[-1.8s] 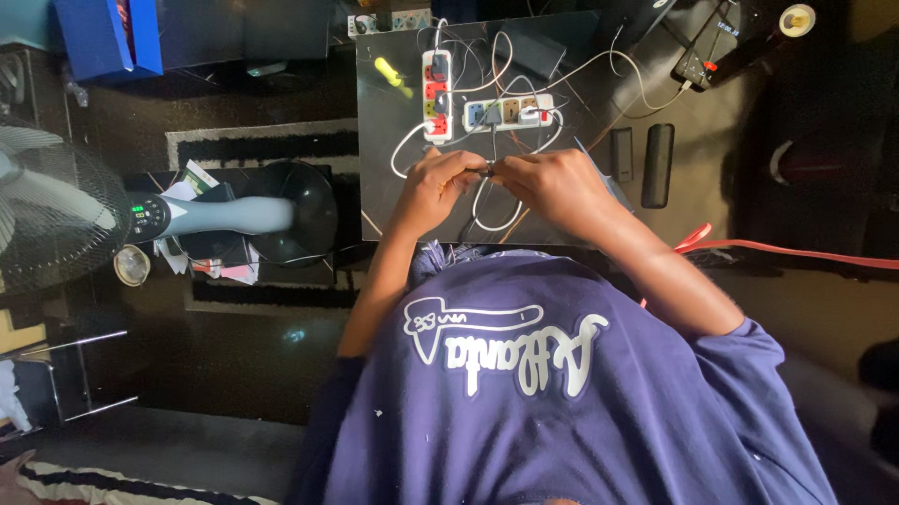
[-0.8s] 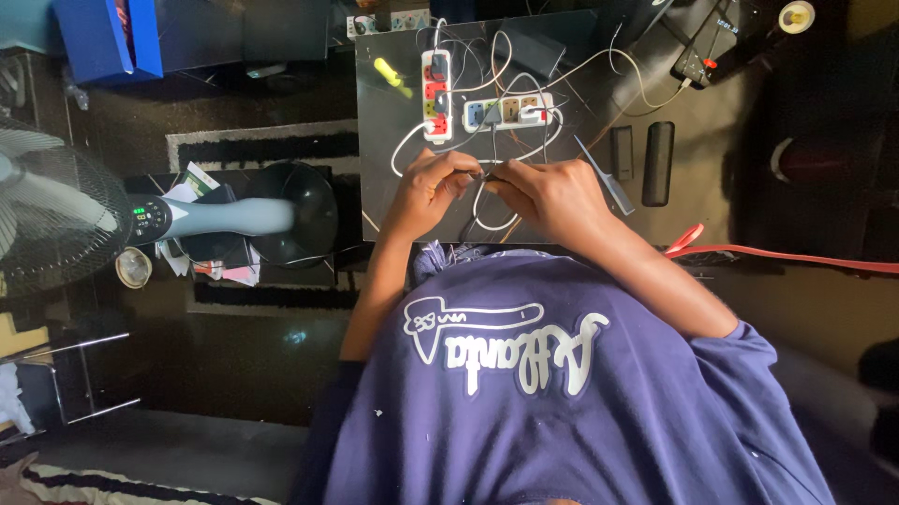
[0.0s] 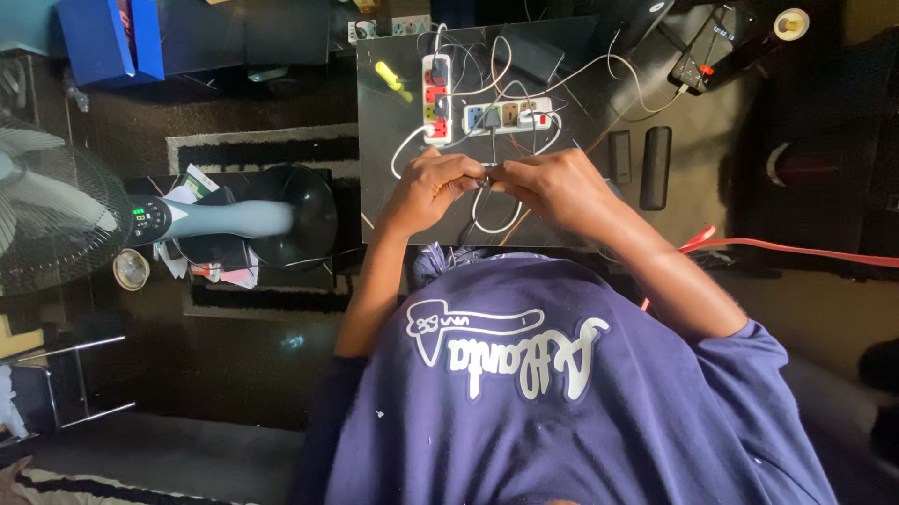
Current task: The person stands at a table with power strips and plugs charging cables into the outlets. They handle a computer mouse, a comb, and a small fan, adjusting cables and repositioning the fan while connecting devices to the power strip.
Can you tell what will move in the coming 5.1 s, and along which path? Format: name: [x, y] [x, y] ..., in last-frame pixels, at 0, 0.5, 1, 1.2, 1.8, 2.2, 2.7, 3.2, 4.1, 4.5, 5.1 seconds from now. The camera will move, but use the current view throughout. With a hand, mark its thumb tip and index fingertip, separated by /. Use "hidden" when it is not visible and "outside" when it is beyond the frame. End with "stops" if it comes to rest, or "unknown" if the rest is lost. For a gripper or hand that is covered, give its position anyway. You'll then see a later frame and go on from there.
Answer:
left hand: [476, 179]/[479, 172] [474, 172]/[477, 165] [475, 177]/[480, 168] [475, 177]/[479, 168] [463, 172]/[472, 168] [465, 168]/[474, 169] [462, 171]/[477, 162] [463, 178]/[479, 168] [464, 163]/[475, 154] [467, 162]/[476, 154] [459, 170]/[478, 159]

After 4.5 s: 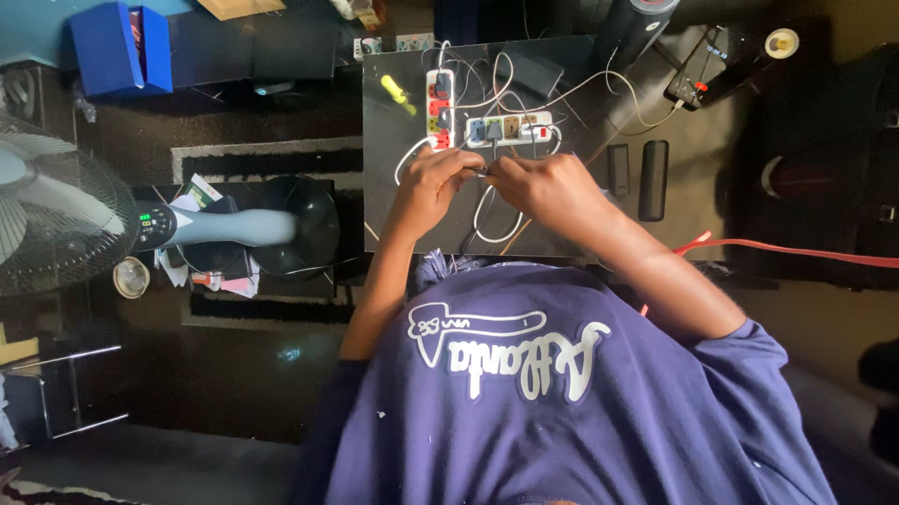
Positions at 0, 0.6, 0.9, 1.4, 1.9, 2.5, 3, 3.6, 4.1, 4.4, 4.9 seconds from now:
black power cable: [492, 168] [492, 172] [491, 166] [493, 168] [494, 172] [492, 174] [488, 172] [490, 167] [491, 168] [489, 148] [496, 161]
thin grey cable: [475, 196] [475, 200] [475, 197] [477, 198] [478, 199] [476, 201] [470, 197] [474, 195] [476, 197] [469, 157] [461, 159]
left hand: [469, 169]/[478, 162] [461, 176]/[479, 167] [464, 171]/[478, 161] [467, 171]/[479, 164] [469, 180]/[481, 168] [465, 178]/[478, 171] [460, 171]/[471, 167] [461, 172]/[474, 160] [459, 175]/[475, 165] [461, 151]/[471, 147] [435, 152]/[444, 148]
right hand: [493, 186]/[507, 176] [499, 189]/[500, 174] [495, 184]/[503, 174] [496, 185]/[501, 172] [501, 188]/[502, 175] [501, 188]/[500, 174] [490, 190]/[496, 177] [495, 182]/[501, 171] [497, 184]/[497, 172] [497, 163]/[496, 149] [507, 129]/[509, 123]

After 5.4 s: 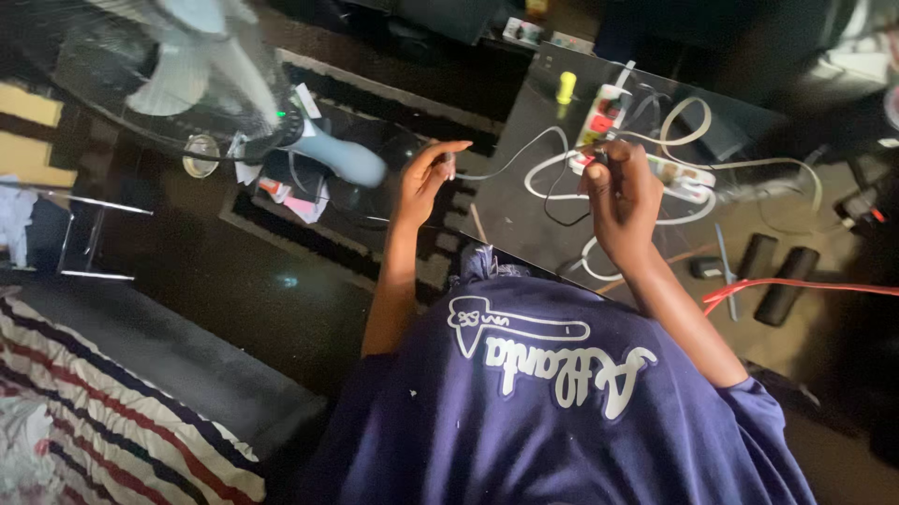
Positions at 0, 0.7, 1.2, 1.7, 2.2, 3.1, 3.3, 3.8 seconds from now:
black power cable: [553, 203] [389, 199] [345, 190] [350, 189] [356, 186] [352, 189] stops
right hand: [593, 162]/[599, 157] [399, 172]/[396, 148] [363, 185]/[353, 166] [365, 189]/[356, 170] [368, 189]/[363, 172] [354, 196]/[351, 175] stops

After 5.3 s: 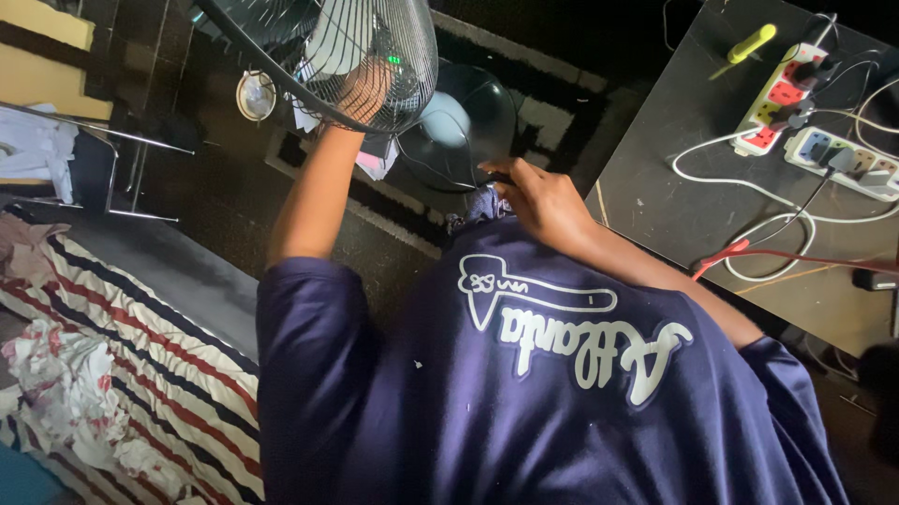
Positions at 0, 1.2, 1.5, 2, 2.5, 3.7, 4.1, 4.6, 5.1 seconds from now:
black power cable: [496, 177] [496, 184] [497, 184] [511, 188] [574, 189] [866, 264] [873, 279] [858, 311] [865, 320]
thin grey cable: hidden hidden hidden hidden [479, 158] [814, 220] [815, 228] [790, 227] [781, 230]
right hand: [498, 189]/[493, 165] [497, 194]/[492, 172] [499, 196]/[493, 173] [515, 201]/[514, 177] [588, 194]/[588, 170] [886, 233]/outside [887, 227]/outside [883, 210]/outside [887, 217]/outside

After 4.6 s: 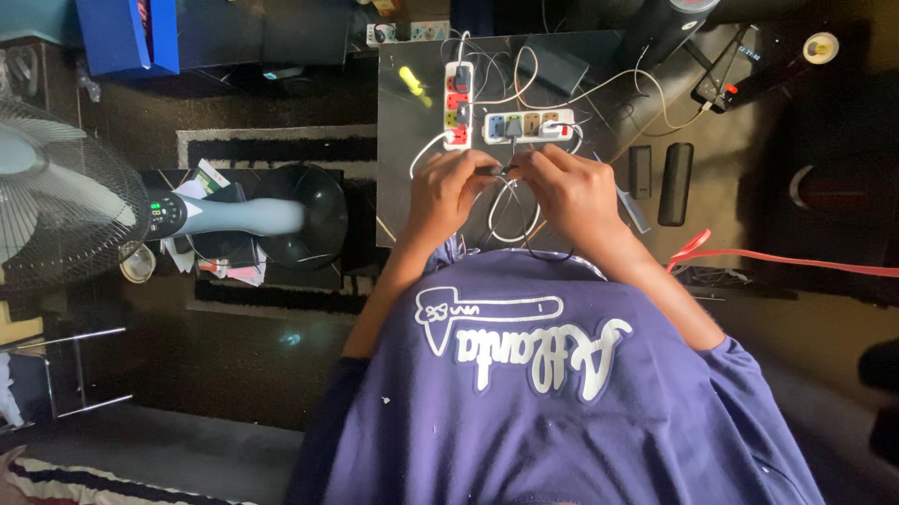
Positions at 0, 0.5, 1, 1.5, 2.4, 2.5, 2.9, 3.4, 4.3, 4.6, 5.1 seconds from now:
left hand: [497, 174]/[491, 161] [490, 177]/[491, 167] [487, 176]/[487, 165] [485, 175]/[484, 166] [481, 178]/[484, 173] [482, 179]/[484, 173] [486, 181]/[483, 176] [481, 180]/[484, 171] [478, 181]/[485, 175] stops
right hand: [518, 175]/[520, 165] [518, 179]/[514, 164] [515, 181]/[507, 166] [517, 182]/[506, 161] [523, 179]/[507, 166] [531, 180]/[507, 166] [531, 181]/[504, 169] stops

